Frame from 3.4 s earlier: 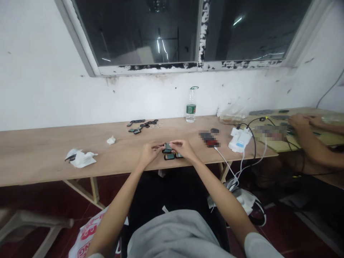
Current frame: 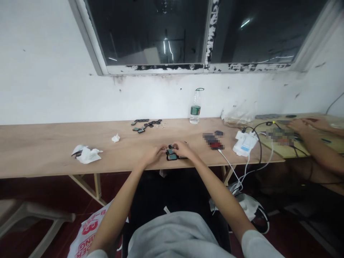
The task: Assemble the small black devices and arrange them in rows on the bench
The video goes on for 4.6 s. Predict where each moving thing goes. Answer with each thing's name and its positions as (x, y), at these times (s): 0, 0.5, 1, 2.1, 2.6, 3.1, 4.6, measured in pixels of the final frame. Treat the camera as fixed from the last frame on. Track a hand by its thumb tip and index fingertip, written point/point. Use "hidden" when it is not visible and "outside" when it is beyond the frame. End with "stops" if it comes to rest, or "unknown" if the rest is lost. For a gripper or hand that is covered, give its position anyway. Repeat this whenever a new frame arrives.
left hand: (165, 150)/(168, 149) (166, 147)/(169, 144) (170, 147)/(172, 143) (170, 151)/(173, 151) (175, 160)/(176, 153) (160, 150)/(160, 143) (177, 141)/(175, 137)
right hand: (173, 150)/(172, 147) (175, 145)/(173, 143) (174, 145)/(174, 144) (181, 156)/(179, 153) (181, 158)/(177, 154) unknown

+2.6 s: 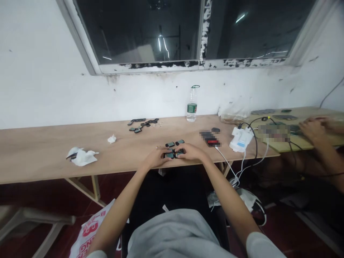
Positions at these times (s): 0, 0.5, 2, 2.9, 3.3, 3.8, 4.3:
small black device: (170, 144) (170, 144) (170, 144) (170, 144) (168, 144) (172, 134) (174, 135)
left hand: (172, 159)/(173, 151) (157, 150)/(157, 142) (174, 140)/(172, 136) (164, 145)/(164, 142) (161, 148)/(160, 147) (163, 145)/(164, 145) (164, 141)/(165, 143)

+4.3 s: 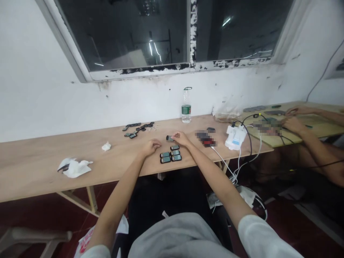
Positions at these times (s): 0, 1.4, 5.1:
small black device: (176, 158) (176, 158) (175, 151)
small black device: (170, 138) (165, 144) (165, 145)
right hand: (170, 137)/(173, 137) (165, 143)/(165, 142) (177, 151)/(179, 149)

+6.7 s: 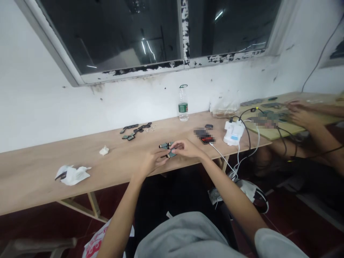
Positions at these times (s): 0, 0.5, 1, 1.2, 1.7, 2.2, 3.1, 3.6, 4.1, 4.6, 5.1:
left hand: (167, 158)/(171, 152) (167, 158)/(172, 154) (160, 153)/(161, 151) (154, 156)/(155, 153) (155, 157)/(156, 154) (164, 159)/(164, 154) (164, 156)/(166, 153) (163, 158)/(166, 156) (163, 158)/(165, 156) (149, 150)/(149, 148) (153, 159)/(153, 155)
right hand: (171, 152)/(170, 150) (171, 151)/(171, 150) (176, 150)/(178, 149) (177, 150)/(180, 149) (170, 158)/(166, 156) (171, 158)/(167, 162) (168, 152)/(167, 149) (168, 154)/(167, 150) (168, 153)/(167, 150) (169, 152)/(167, 149) (169, 148)/(168, 147)

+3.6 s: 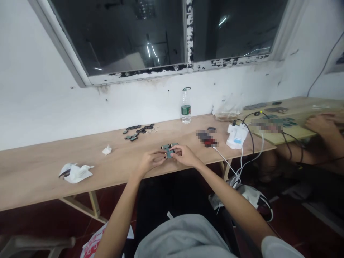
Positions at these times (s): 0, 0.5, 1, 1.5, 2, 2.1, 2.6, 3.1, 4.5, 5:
left hand: (165, 159)/(168, 157) (165, 159)/(167, 157) (152, 151)/(151, 149) (155, 160)/(155, 156) (157, 158)/(159, 159) (157, 158)/(159, 159) (164, 155)/(166, 151) (167, 156)/(170, 152) (152, 155)/(153, 152) (153, 160)/(154, 156)
right hand: (170, 155)/(169, 152) (170, 154)/(169, 152) (171, 154)/(169, 150) (171, 150)/(170, 148) (175, 149)/(180, 150) (176, 149)/(180, 150) (176, 146)/(177, 143) (171, 148)/(170, 148) (179, 143)/(180, 142) (181, 145)/(180, 146)

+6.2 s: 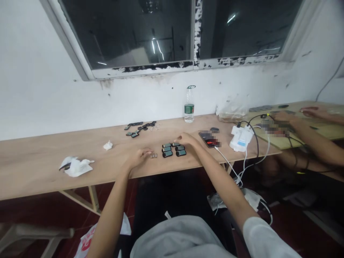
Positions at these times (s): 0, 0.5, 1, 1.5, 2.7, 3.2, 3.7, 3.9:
small black device: (176, 143) (177, 141) (170, 150) (170, 151) (185, 143) (181, 145) stops
left hand: (153, 152)/(155, 154) (156, 153)/(156, 152) (166, 155)/(170, 151) (166, 156)/(168, 154) (150, 157)/(150, 156) (153, 158)/(153, 155) (155, 158)/(156, 153) (158, 158)/(160, 154)
right hand: (175, 143)/(178, 143) (175, 141)/(177, 140) (170, 150)/(170, 149) (170, 150)/(170, 149) (186, 144)/(185, 140) (181, 146)/(176, 143) (168, 157)/(164, 153) (169, 158)/(165, 158)

